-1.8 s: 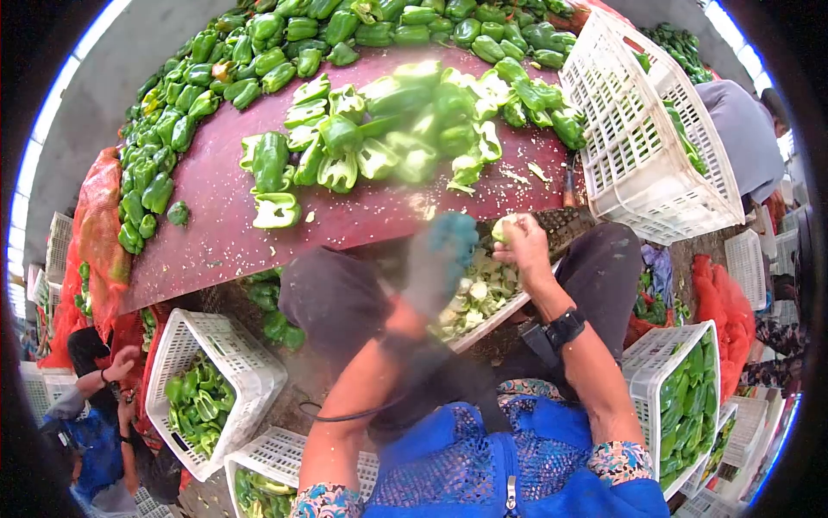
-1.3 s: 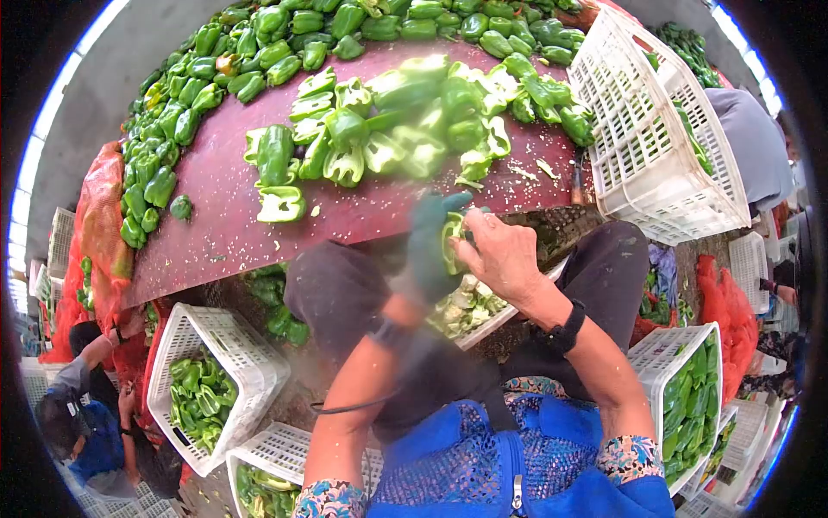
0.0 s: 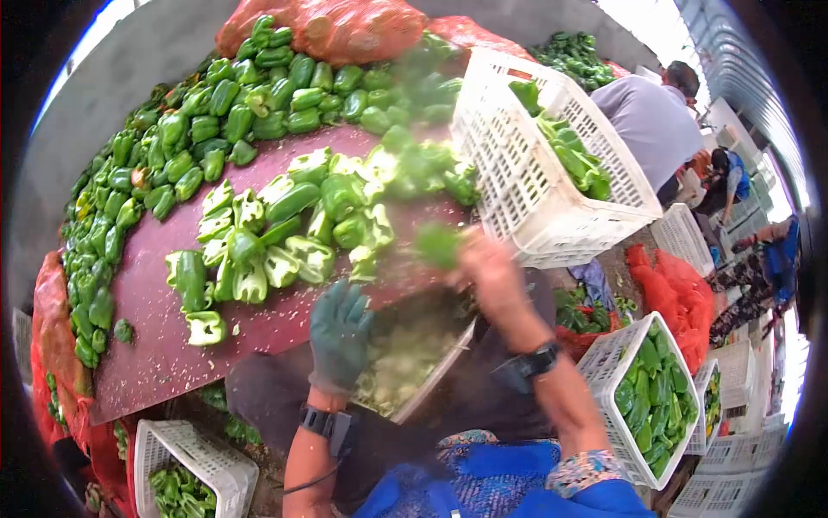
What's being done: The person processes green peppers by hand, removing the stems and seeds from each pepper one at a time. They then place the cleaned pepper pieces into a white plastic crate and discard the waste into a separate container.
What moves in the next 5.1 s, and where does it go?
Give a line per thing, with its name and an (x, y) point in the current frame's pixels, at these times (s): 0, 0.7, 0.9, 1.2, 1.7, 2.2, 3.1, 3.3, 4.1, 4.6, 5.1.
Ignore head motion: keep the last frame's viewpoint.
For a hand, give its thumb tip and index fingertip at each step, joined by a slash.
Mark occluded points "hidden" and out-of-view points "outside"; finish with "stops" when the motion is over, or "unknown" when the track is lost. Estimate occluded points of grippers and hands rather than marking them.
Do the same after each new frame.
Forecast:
green pepper stem end: (364, 262) (361, 264) (353, 288) (359, 297) (353, 315) (348, 316) (492, 210) hidden hidden hidden hidden
green pepper half: (379, 227) (379, 227) (379, 227) (379, 227) (379, 227) (379, 227) (379, 227) (379, 227) (376, 267) (340, 307) (329, 303)
left hand: (323, 297)/(344, 283) (330, 295)/(332, 281) (338, 278)/(348, 275) (348, 290)/(358, 281) (339, 302)/(346, 294) (347, 311)/(361, 298) (370, 327)/(364, 306) (369, 331)/(370, 317) (345, 274)/(352, 256) (344, 298)/(336, 272) (338, 298)/(322, 278)
right hand: (460, 251)/(453, 251) (372, 262)/(374, 254) (376, 284)/(364, 274) (368, 297)/(364, 280) (354, 315)/(352, 297) (346, 326)/(351, 307) (486, 218)/(479, 207) (553, 130)/(564, 110) (399, 270)/(395, 266) (352, 319)/(353, 307) (348, 309)/(353, 306)

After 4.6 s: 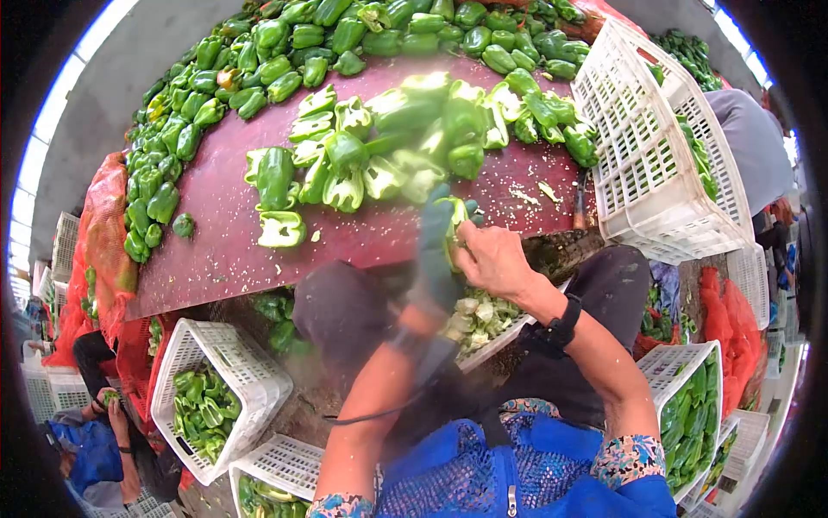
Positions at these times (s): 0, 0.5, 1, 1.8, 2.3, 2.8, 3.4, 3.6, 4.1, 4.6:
green pepper half: (453, 231) (442, 224) (449, 247) (467, 254) (464, 265) (491, 257) hidden hidden hidden hidden
green pepper half: (466, 159) (466, 159) (466, 159) (466, 159) (466, 159) (466, 159) (466, 159) (466, 159) (478, 179) (462, 228)
left hand: (459, 222)/(453, 194) (455, 220)/(438, 195) (428, 218)/(447, 199) (443, 218)/(474, 213) (475, 250)/(480, 239) (494, 247)/(493, 222) (440, 217)/(457, 206) (432, 205)/(447, 198) (442, 194)/(456, 194) (457, 215)/(449, 183)
right hand: (459, 248)/(463, 235) (456, 236)/(461, 234) (482, 254)/(487, 250) (476, 253)/(491, 230) (499, 238)/(494, 229) (499, 261)/(506, 258) (695, 119)/(702, 101) (496, 158)/(506, 150) (508, 190)/(498, 177) (474, 231)/(486, 214)

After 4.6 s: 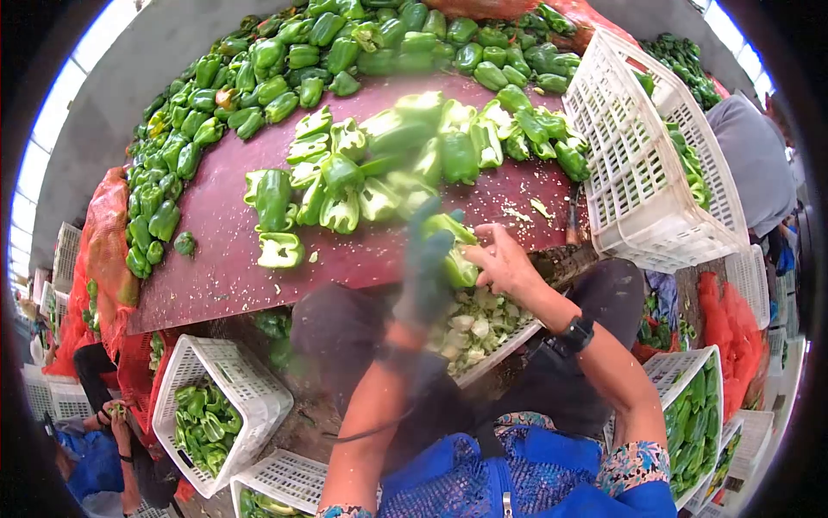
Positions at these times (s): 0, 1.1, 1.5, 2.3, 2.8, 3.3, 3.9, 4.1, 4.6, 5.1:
green pepper half: (453, 249) (392, 251) (404, 252) (387, 257) (415, 268) (409, 264) (428, 262) (437, 262) (698, 125) hidden
green pepper stem end: hidden (490, 223) (466, 197) stops
left hand: (447, 238)/(439, 206) (389, 231)/(391, 211) (398, 232)/(412, 216) (398, 241)/(404, 229) (388, 234)/(416, 226) (388, 235)/(417, 235) (428, 250)/(436, 241) (410, 232)/(439, 228) (389, 226)/(414, 215) (427, 230)/(427, 215)
right hand: (466, 251)/(478, 234) (483, 218)/(489, 200) (419, 243)/(422, 232) (423, 251)/(424, 247) (428, 249)/(431, 241) (459, 210)/(463, 202) (488, 230)/(488, 224) (460, 251)/(461, 240) (710, 127)/(721, 116) (476, 211)/(477, 193)

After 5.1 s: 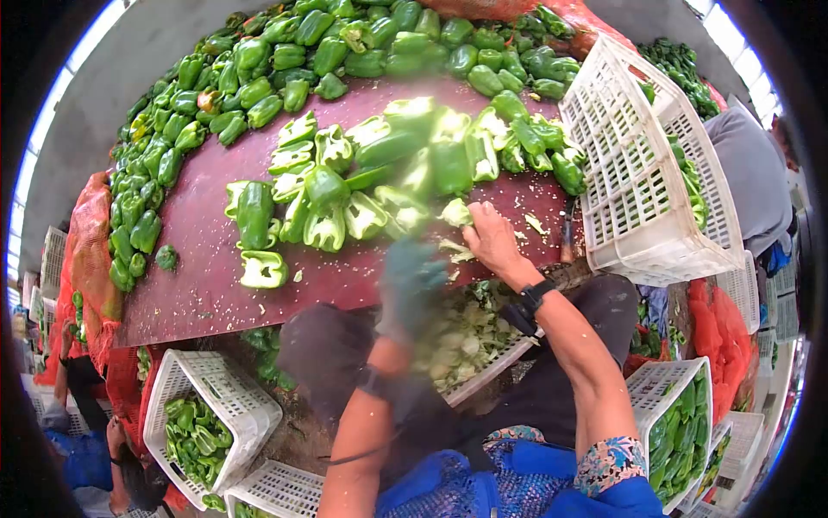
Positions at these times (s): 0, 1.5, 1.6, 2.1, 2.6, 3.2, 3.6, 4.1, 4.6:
green pepper stem end: (455, 212) (442, 283) (438, 279) (456, 260) (453, 279) (462, 302) (623, 224) hidden hidden
small green pepper piece: hidden (506, 275) (555, 258) hidden hidden hidden hidden hidden hidden
left hand: (418, 255)/(417, 236) (464, 290)/(472, 276) (446, 271)/(470, 262) (470, 279)/(470, 254) (442, 276)/(450, 268) (459, 298)/(464, 293) (439, 293)/(443, 283) (340, 265)/(348, 248) (361, 245)/(371, 234)
right hand: (468, 228)/(470, 210) (509, 268)/(498, 257) (561, 256)/(555, 234) (495, 284)/(494, 266) (455, 296)/(460, 275) (476, 319)/(471, 302) (646, 250)/(645, 228) (631, 196)/(627, 179) (439, 178)/(460, 146)

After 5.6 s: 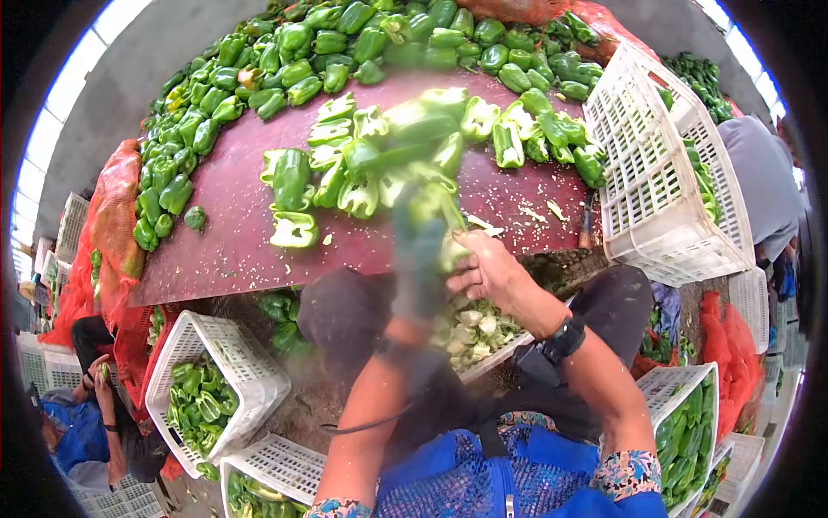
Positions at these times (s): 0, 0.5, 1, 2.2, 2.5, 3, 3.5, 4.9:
long green pepper half: (437, 218) (457, 242) (406, 228) (431, 232) (421, 232) (426, 223) (412, 235) (538, 219)
green pepper stem end: hidden hidden (486, 237) (489, 199) (489, 199) (489, 199) (489, 199) hidden
left hand: (432, 220)/(429, 187) (466, 243)/(450, 211) (425, 217)/(408, 193) (415, 224)/(424, 214) (418, 231)/(422, 220) (415, 222)/(425, 209) (390, 213)/(404, 193) (429, 243)/(427, 229)
right hand: (462, 232)/(453, 240) (451, 253)/(443, 251) (480, 231)/(485, 206) (438, 246)/(441, 243) (435, 249)/(427, 235) (422, 242)/(429, 245) (445, 322)/(442, 316) (576, 226)/(581, 197)

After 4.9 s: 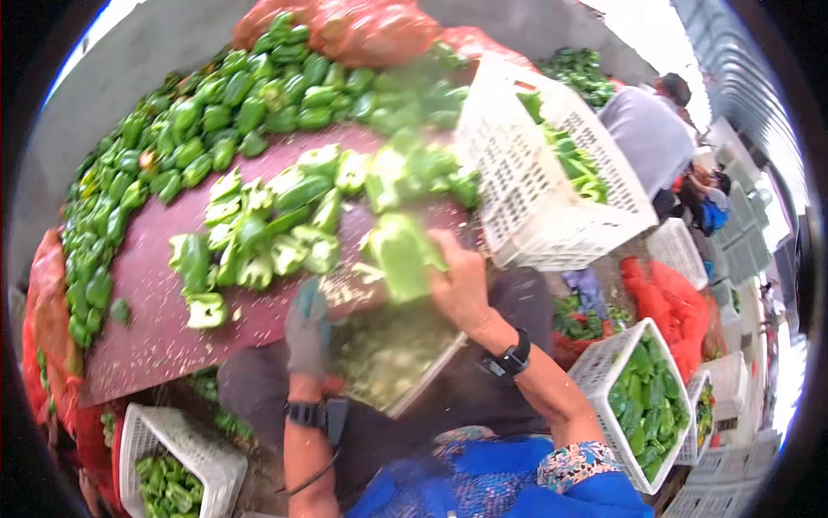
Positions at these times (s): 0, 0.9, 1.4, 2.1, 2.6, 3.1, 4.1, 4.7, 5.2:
green pepper stem end: hidden (371, 244) (374, 293) (382, 305) (369, 297) (346, 293) (355, 314) (551, 182) hidden
left hand: (321, 300)/(318, 287) (340, 286)/(331, 269) (364, 275)/(380, 277) (376, 309)/(384, 289) (374, 302)/(369, 280) (342, 298)/(352, 290) (363, 321)/(345, 295) (381, 314)/(372, 295) (388, 306)/(387, 288)
right hand: (438, 252)/(438, 225) (377, 239)/(373, 229) (376, 281)/(365, 278) (384, 299)/(382, 292) (361, 304)/(357, 285) (355, 294)/(354, 293) (362, 313)/(348, 302) (550, 173)/(547, 160) (439, 198)/(435, 185)

